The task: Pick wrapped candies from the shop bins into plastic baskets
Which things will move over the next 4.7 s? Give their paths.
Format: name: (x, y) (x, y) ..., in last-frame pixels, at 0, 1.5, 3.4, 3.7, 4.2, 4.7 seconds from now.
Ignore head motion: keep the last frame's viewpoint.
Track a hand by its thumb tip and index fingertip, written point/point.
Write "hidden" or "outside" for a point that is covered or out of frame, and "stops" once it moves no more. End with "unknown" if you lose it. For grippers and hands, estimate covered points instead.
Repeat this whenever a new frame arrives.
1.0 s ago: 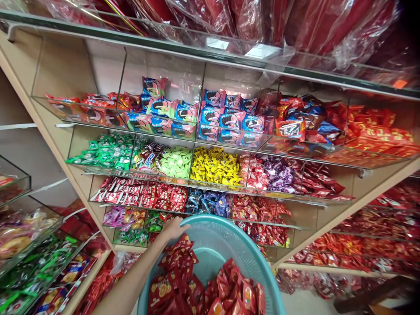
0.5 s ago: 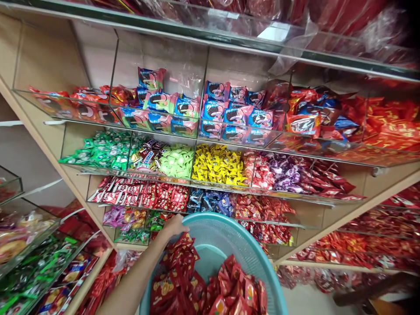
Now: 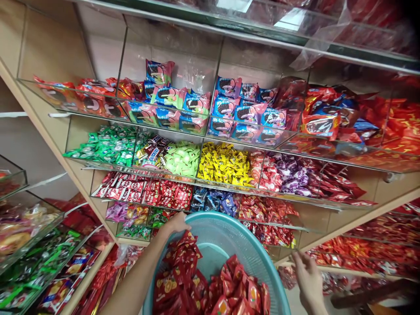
right hand: (295, 248)/(295, 245) (208, 266)/(209, 246) unknown

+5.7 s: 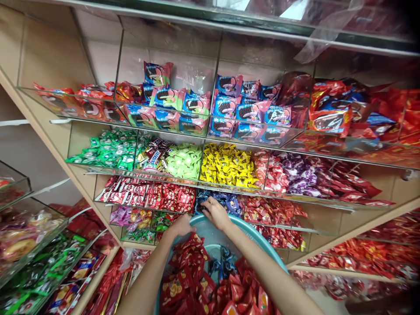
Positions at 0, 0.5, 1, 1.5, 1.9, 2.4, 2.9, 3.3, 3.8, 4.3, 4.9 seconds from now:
handful of dark blue wrapped candies: hidden hidden hidden (209, 206) (223, 259) hidden hidden hidden hidden hidden hidden
right hand: (204, 211)/(201, 206) (205, 203)/(202, 205) (205, 209)/(200, 210) (214, 203)/(208, 203) (223, 254)/(223, 260) (212, 201)/(210, 198) (220, 212)/(217, 209) (231, 237)/(230, 241) (226, 211)/(221, 206) (224, 203)/(221, 202) (217, 248)/(213, 245)

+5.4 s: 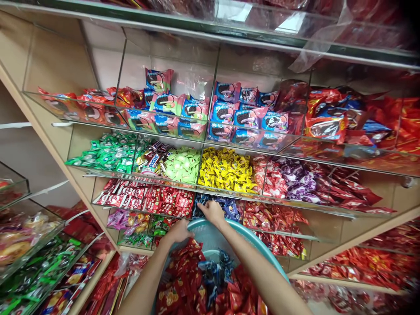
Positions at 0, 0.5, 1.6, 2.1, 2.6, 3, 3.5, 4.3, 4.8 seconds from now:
right hand: (199, 204)/(205, 213) (212, 207)/(212, 215) (198, 211)/(194, 200) (197, 214)/(196, 210) (202, 211)/(198, 210) (213, 211)/(211, 210) (215, 239)/(217, 242) unknown

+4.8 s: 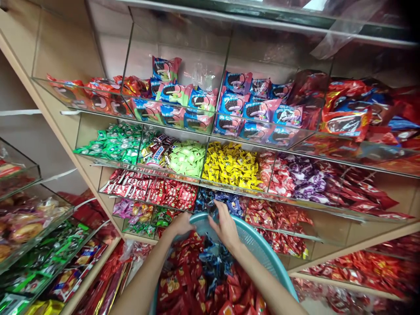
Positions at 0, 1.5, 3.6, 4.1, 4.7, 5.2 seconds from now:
right hand: (212, 216)/(213, 200) (219, 204)/(217, 206) unknown

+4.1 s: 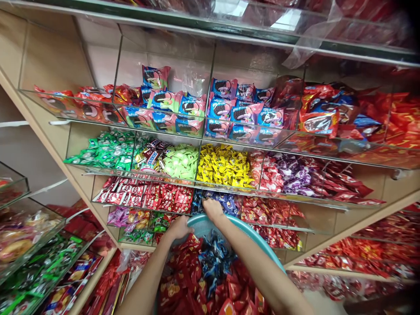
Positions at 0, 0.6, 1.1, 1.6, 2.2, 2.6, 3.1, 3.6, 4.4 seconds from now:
handful of dark blue wrapped candies: hidden hidden hidden hidden hidden (206, 207) (215, 218) (221, 236) hidden
right hand: (206, 205)/(204, 204) (213, 245)/(214, 236) (200, 205)/(198, 206) (202, 200)/(195, 196) (205, 200)/(200, 194) (206, 211)/(203, 201) (214, 222)/(219, 212) (229, 235)/(231, 223) (193, 211)/(197, 207)

